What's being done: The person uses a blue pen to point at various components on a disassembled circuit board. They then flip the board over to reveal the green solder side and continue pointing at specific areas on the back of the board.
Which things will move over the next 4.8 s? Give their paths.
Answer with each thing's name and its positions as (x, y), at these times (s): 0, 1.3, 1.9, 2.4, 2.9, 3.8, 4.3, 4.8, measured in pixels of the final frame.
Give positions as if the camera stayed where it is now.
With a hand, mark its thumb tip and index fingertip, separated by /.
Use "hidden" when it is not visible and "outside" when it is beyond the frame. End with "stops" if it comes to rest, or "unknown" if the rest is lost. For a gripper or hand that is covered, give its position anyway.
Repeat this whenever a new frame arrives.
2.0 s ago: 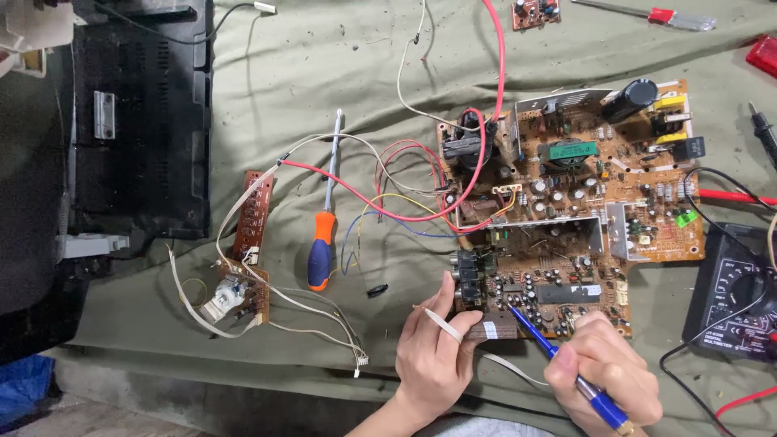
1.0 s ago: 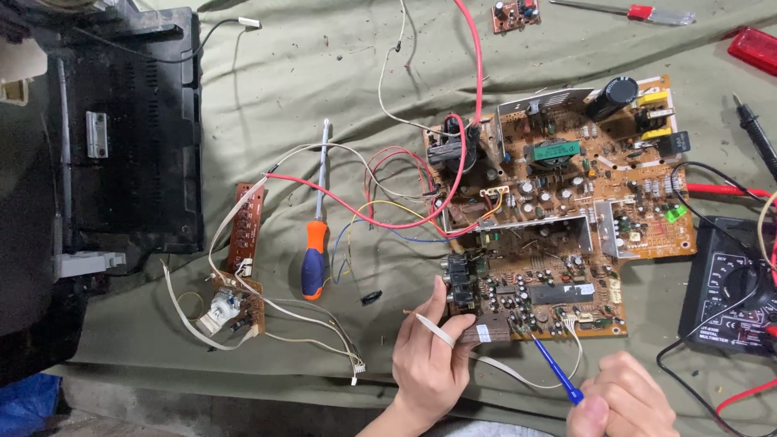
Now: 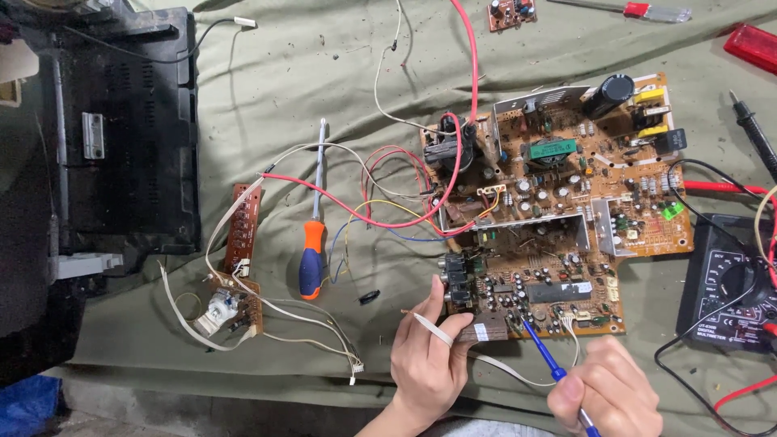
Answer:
blue pen: (561, 378) (552, 381) (554, 382) (571, 380) (573, 375) (581, 377) (574, 374) (576, 371)
right hand: (566, 372)/(577, 391) (559, 376)/(574, 410) (564, 375)/(580, 415) (579, 374)/(585, 398) (578, 368)/(582, 393) (561, 342)/(592, 382) (559, 344)/(587, 389) (568, 345)/(590, 385)

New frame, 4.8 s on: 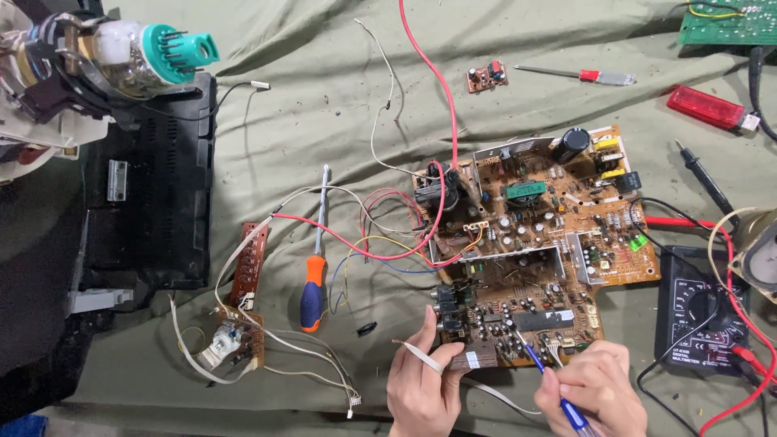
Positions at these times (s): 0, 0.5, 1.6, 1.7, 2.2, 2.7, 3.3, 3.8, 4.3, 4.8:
blue pen: (554, 388) (545, 389) (543, 387) (542, 388) (532, 395) (542, 397) (601, 426) (575, 412) (597, 428) (608, 405)
right hand: (546, 365)/(567, 401) (530, 367)/(555, 398) (536, 360)/(552, 400) (534, 366)/(553, 400) (524, 377)/(536, 397) (537, 388)/(559, 406) (598, 405)/(576, 396) (557, 381)/(564, 391) (592, 385)/(580, 414) (596, 381)/(572, 376)

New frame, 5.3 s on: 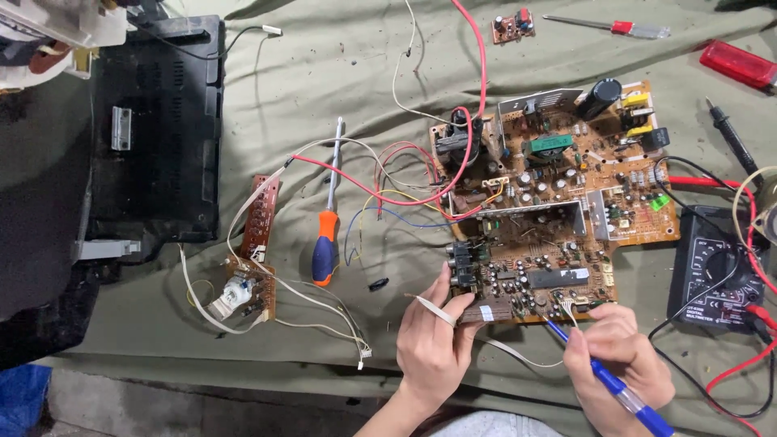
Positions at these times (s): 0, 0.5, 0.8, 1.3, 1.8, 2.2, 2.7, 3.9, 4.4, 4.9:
blue pen: (606, 376) (583, 378) (555, 382) (561, 382) (548, 381) stops
right hand: (573, 329)/(590, 357) (558, 342)/(577, 370) (526, 351)/(547, 371) (549, 350)/(560, 373) (532, 353)/(555, 375) (528, 359)/(551, 378) (521, 360)/(547, 377) (523, 365)/(549, 371) (518, 368)/(546, 374) (523, 367)/(548, 378)

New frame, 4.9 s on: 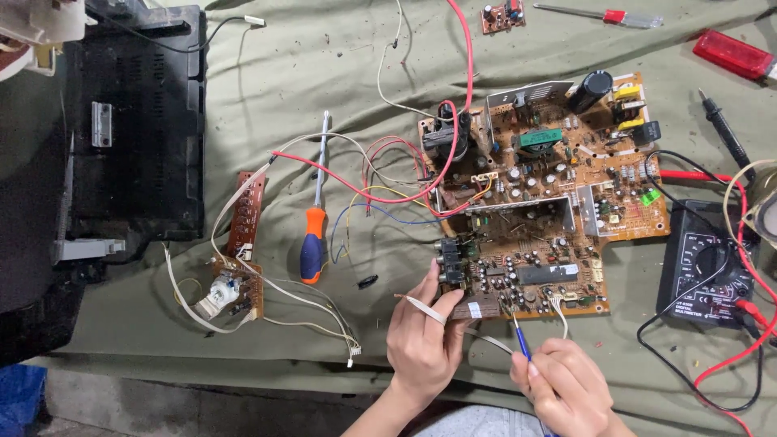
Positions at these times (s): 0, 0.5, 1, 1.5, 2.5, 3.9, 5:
blue pen: (534, 375) (532, 395) (571, 404) (555, 436) (555, 410) (564, 408) (553, 397)
left hand: (466, 321)/(459, 292) (465, 331)/(457, 298) (462, 335)/(455, 308) (489, 342)/(462, 331) (489, 322)/(467, 312) (529, 322)/(489, 307) (508, 322)/(491, 300)
right hand: (511, 364)/(536, 375) (506, 366)/(533, 388) (530, 365)/(550, 382) (523, 396)/(545, 414) (535, 371)/(553, 399) (542, 379)/(570, 399) (528, 362)/(554, 387)

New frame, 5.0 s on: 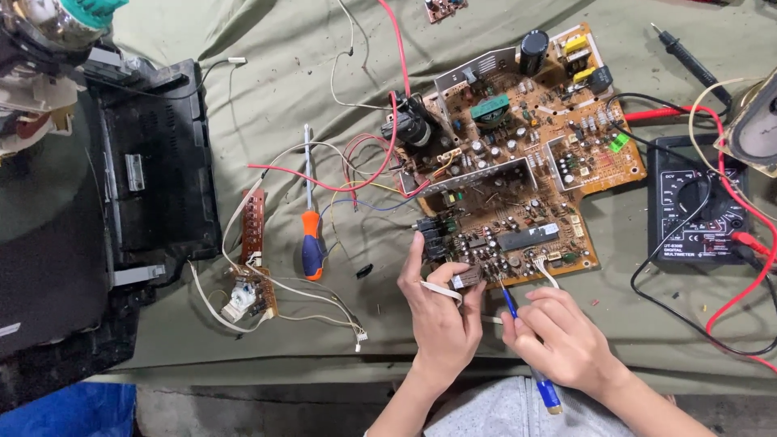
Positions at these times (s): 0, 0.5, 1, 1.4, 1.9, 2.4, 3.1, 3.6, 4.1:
blue pen: (529, 348) (524, 347) (524, 350) (522, 347) (520, 344) (523, 344) (512, 348) (511, 346) (506, 346)
left hand: (475, 282)/(461, 264) (465, 278)/(460, 263) (468, 273)/(459, 264) (470, 273)/(454, 265) (468, 279)/(454, 265) (470, 280)/(453, 263) (466, 278)/(455, 263) (458, 278)/(455, 264) (464, 281)/(453, 262)
right hand: (503, 318)/(530, 339) (497, 321)/(526, 340) (502, 326)/(525, 338) (503, 321)/(524, 335) (500, 315)/(527, 342) (500, 311)/(521, 332) (488, 314)/(507, 332) stops

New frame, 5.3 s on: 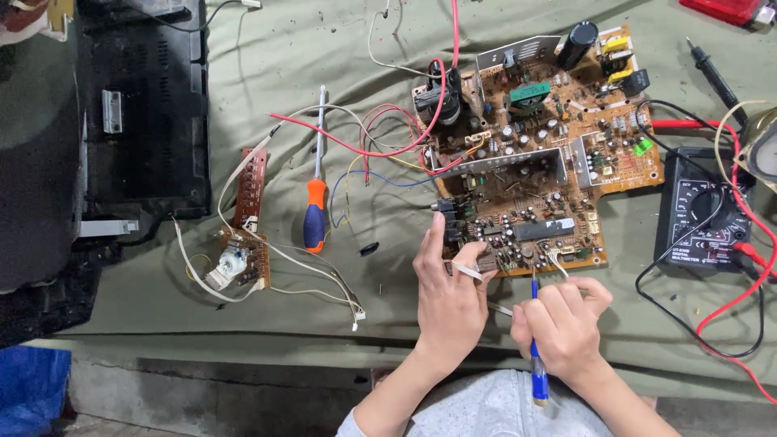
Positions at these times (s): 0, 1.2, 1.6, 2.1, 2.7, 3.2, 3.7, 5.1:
blue pen: (537, 340) (563, 340) (569, 343) (584, 343) (577, 341) (575, 342) (583, 341) (592, 352)
right hand: (521, 308)/(533, 324) (543, 304)/(550, 319) (547, 308)/(552, 321) (558, 309)/(564, 320) (553, 306)/(555, 317) (556, 301)/(556, 317) (561, 299)/(559, 317) (569, 320)/(552, 324)

